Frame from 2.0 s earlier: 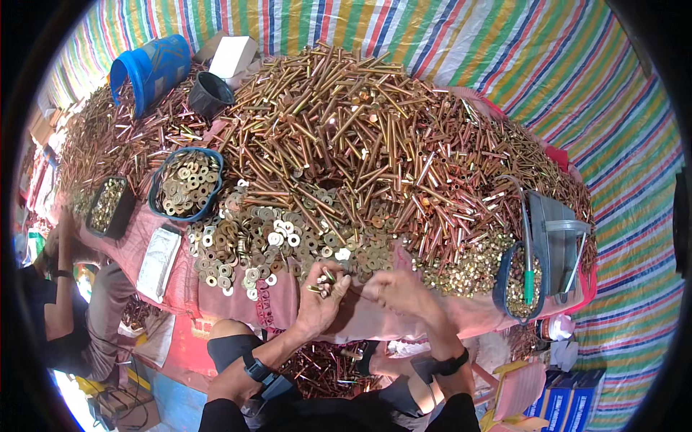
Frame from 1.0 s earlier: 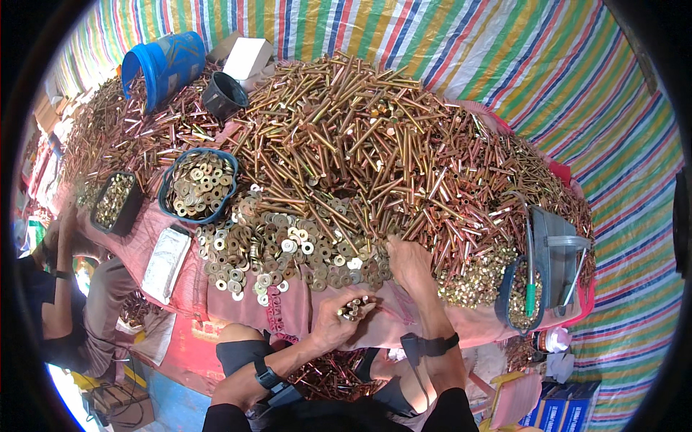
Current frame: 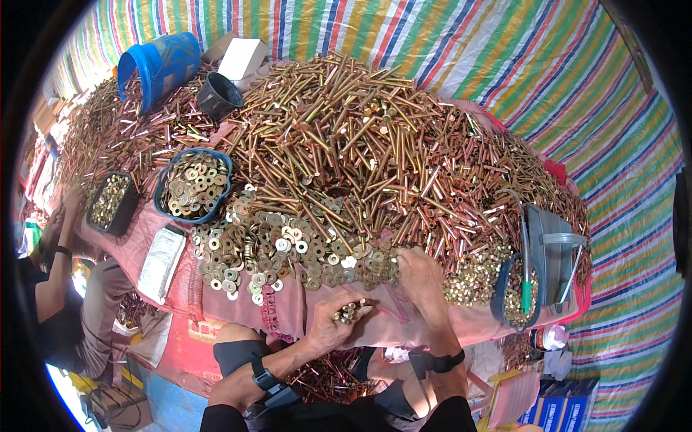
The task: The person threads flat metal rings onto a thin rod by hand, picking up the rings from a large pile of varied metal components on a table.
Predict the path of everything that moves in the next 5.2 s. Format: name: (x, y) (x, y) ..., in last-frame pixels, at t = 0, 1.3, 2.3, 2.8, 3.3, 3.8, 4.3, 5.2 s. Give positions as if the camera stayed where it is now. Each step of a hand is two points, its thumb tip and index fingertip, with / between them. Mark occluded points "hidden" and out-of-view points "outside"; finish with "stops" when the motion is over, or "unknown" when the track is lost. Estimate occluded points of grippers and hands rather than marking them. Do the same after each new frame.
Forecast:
copper-colored metal sleeve: hidden (426, 269) (411, 268) (402, 294) (401, 291) (388, 295) (389, 292) (379, 305)
flat metal washer: hidden hidden (396, 273) (373, 302) (370, 305) (370, 305) hidden hidden
right hand: (402, 260)/(399, 253) (414, 268)/(415, 268) (394, 273)/(397, 268) (380, 302)/(380, 298) (425, 267)/(396, 261) (406, 277)/(380, 266) (375, 297)/(367, 277) (367, 318)/(370, 300)

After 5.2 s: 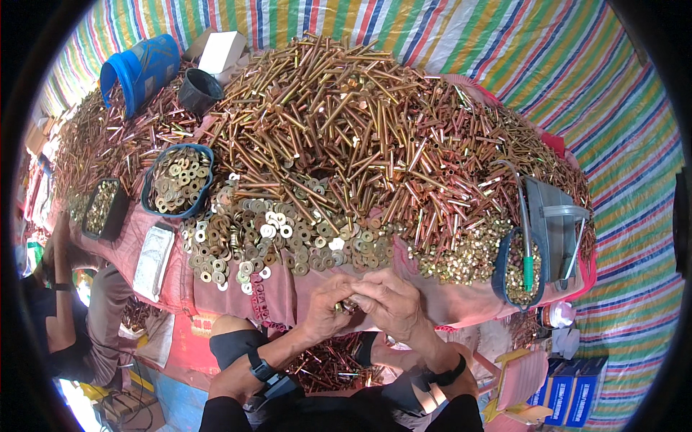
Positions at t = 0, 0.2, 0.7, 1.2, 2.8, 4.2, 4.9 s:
copper-colored metal sleeve: (370, 287) (368, 290) (356, 294) (357, 295) hidden hidden hidden
right hand: (357, 301)/(357, 282) (360, 297)/(363, 276) (377, 270)/(377, 256) (383, 238)/(383, 229) (369, 292)/(366, 277) (362, 295)/(370, 284) (360, 294)/(370, 286)

